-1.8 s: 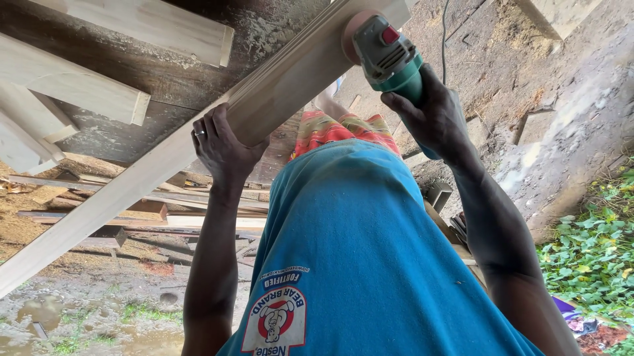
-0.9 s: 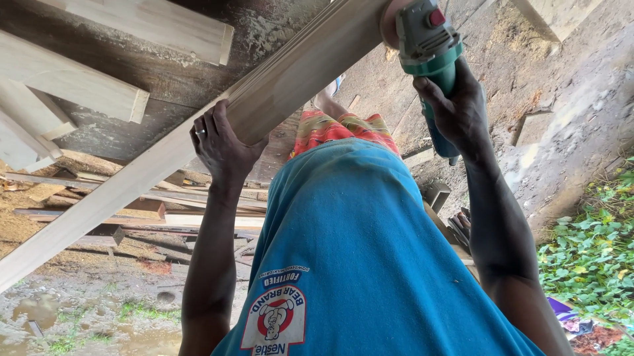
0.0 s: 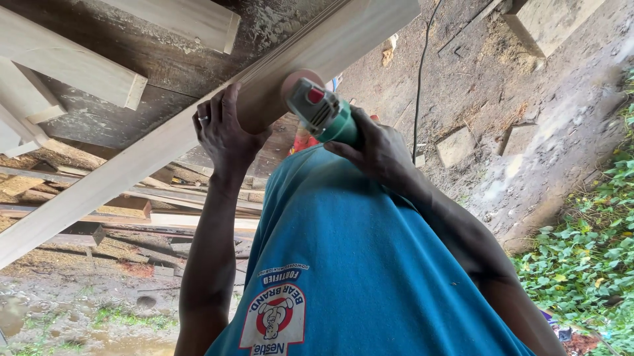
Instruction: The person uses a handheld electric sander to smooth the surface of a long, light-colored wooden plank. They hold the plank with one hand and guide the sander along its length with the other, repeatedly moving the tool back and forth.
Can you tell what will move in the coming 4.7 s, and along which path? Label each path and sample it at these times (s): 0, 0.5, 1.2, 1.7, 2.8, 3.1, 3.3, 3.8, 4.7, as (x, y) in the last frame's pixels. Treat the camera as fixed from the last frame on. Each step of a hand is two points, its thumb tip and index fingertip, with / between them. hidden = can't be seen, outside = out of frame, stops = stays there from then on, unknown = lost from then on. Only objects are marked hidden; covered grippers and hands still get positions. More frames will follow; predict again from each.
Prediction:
green handheld electric sander: (333, 119) (345, 91) (395, 61) (415, 47) (351, 105) (321, 102) (341, 76) (408, 33) (438, 44)
short light wooden plank: (325, 59) (324, 53) (323, 55) (317, 58) (326, 52) (329, 49) (331, 42) (318, 53) (321, 54)
right hand: (325, 145)/(343, 111) (336, 121)/(356, 89) (377, 86)/(397, 70) (404, 72)/(414, 64) (344, 135)/(365, 104) (319, 130)/(338, 90) (337, 110)/(356, 71) (395, 63)/(408, 50) (422, 65)/(428, 58)

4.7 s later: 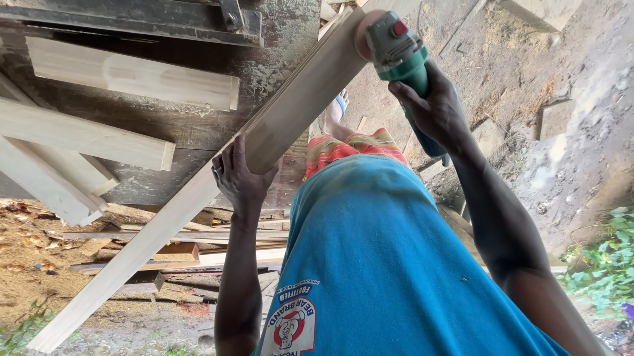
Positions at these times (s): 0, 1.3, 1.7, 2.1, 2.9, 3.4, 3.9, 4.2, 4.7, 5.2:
green handheld electric sander: (403, 65) (350, 92) (384, 61) (407, 79) (350, 127) (344, 122) (406, 68) (458, 57) (472, 125) (467, 116)
short light wooden plank: (309, 93) (306, 95) (307, 90) (308, 94) (307, 89) (301, 97) (304, 98) (306, 93) (298, 80) (297, 90)
left hand: (279, 157)/(241, 133) (285, 157)/(244, 134) (274, 158)/(242, 133) (279, 158)/(243, 133) (285, 170)/(235, 135) (276, 169)/(240, 140) (282, 165)/(240, 140) (295, 160)/(237, 120) (326, 87)/(291, 33) unknown
right hand: (391, 86)/(399, 78) (344, 119)/(358, 89) (374, 86)/(385, 70) (389, 101)/(400, 90) (344, 154)/(357, 121) (341, 148)/(353, 118) (394, 89)/(408, 78) (451, 72)/(455, 75) (463, 135)/(458, 127) (455, 123)/(455, 123)

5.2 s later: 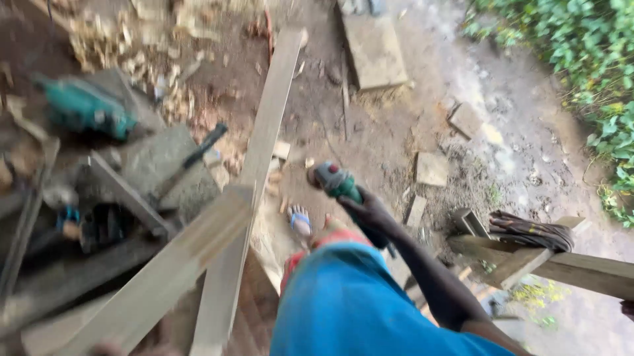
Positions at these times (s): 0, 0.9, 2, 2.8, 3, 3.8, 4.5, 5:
green handheld electric sander: (343, 189) (307, 198) (246, 230) (249, 199) (250, 212) (236, 244) (246, 199) (261, 223)
short light wooden plank: (215, 250) (224, 260) (226, 254) (229, 248) (226, 254) (218, 257) (227, 250) (225, 253)
right hand: (335, 200)/(342, 196) (306, 212)/(315, 207) (250, 250)/(259, 230) (248, 214)/(257, 201) (251, 228)/(259, 213) (239, 267)/(244, 241) (248, 214)/(258, 205) (259, 241)/(270, 225)

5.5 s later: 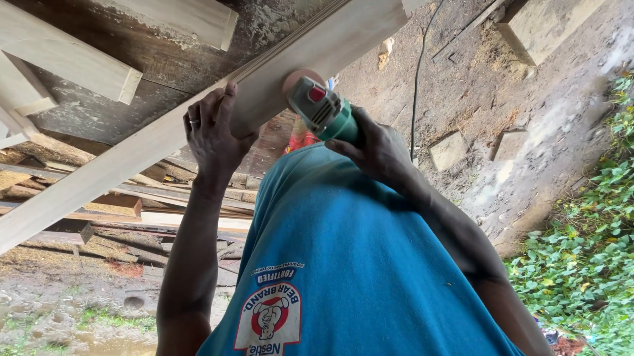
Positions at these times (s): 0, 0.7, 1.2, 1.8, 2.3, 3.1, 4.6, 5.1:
green handheld electric sander: (331, 119) (393, 87) (422, 67) (424, 68) (397, 86) (310, 113) (417, 39) (410, 64)
left hand: (257, 120)/(234, 86) (257, 122)/(233, 87) (261, 127)/(231, 88) (262, 126)/(231, 90) (257, 121)/(232, 85) (248, 123)/(224, 88) stops
right hand: (326, 144)/(344, 111) (378, 110)/(397, 91) (411, 87)/(417, 73) (412, 88)/(418, 78) (379, 104)/(394, 94) (310, 141)/(327, 104) (406, 62)/(415, 61) (396, 83)/(405, 77)

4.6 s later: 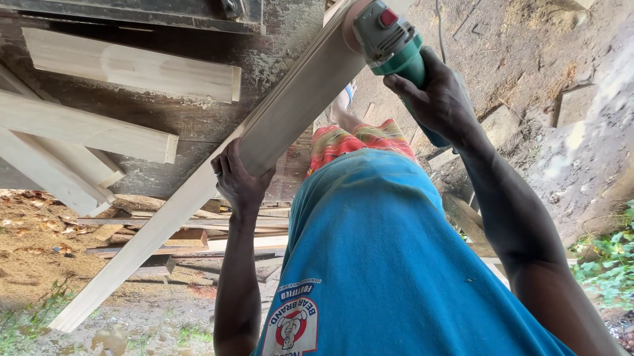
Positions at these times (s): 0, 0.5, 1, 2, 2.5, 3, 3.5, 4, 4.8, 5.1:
green handheld electric sander: (394, 53) (394, 78) (342, 126) (377, 65) (404, 75) (337, 136) (352, 101) (416, 43) (474, 101) (469, 93)
left hand: (275, 158)/(236, 139) (279, 158)/(238, 138) (277, 159)/(240, 138) (275, 157)/(237, 139) (277, 156)/(236, 137) (278, 159)/(239, 139) (274, 162)/(243, 141) (280, 162)/(240, 141) (192, 103)/(160, 111) (182, 36)/(139, 89)
right hand: (387, 79)/(400, 72) (382, 100)/(394, 89) (337, 154)/(354, 123) (368, 92)/(382, 78) (393, 99)/(401, 78) (337, 162)/(353, 128) (348, 128)/(364, 93) (400, 71)/(413, 54) (473, 96)/(469, 99) (468, 94)/(464, 96)

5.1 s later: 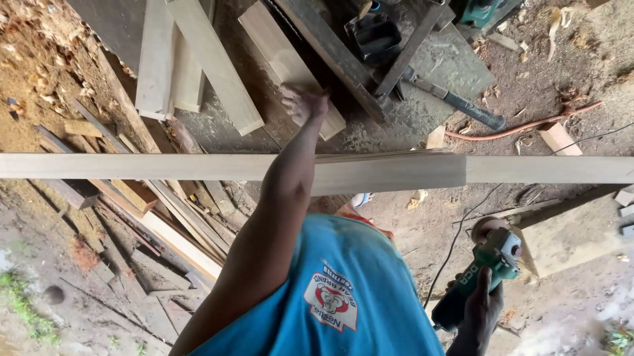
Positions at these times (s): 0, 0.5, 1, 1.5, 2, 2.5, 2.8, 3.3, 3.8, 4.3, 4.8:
green handheld electric sander: (485, 267) (491, 288) (485, 272) (429, 226) (406, 223) (459, 224) (482, 222) (449, 231) (389, 216) (408, 203) (436, 200)
short light wooden plank: (290, 71) (277, 91) (394, 174) (390, 175) (394, 179) (394, 181) (396, 179) (384, 180) stops
left hand: (335, 87)/(278, 85) (286, 144)/(264, 92) (348, 200)/(363, 157) (358, 202)/(344, 157) (341, 195)/(342, 160) (357, 202)/(340, 161) (356, 205)/(340, 161) (344, 205)/(329, 156) (343, 204)/(325, 155) (347, 202)/(328, 160) (346, 206)/(329, 161)
right hand: (487, 267)/(479, 267) (485, 283)/(482, 284) (470, 275)/(475, 272) (417, 240)/(425, 235) (393, 238)/(411, 233) (442, 228)/(454, 227) (469, 227)/(476, 229) (437, 242)/(447, 231) (378, 233)/(396, 216) (394, 216)/(413, 205) (418, 211)/(433, 207)

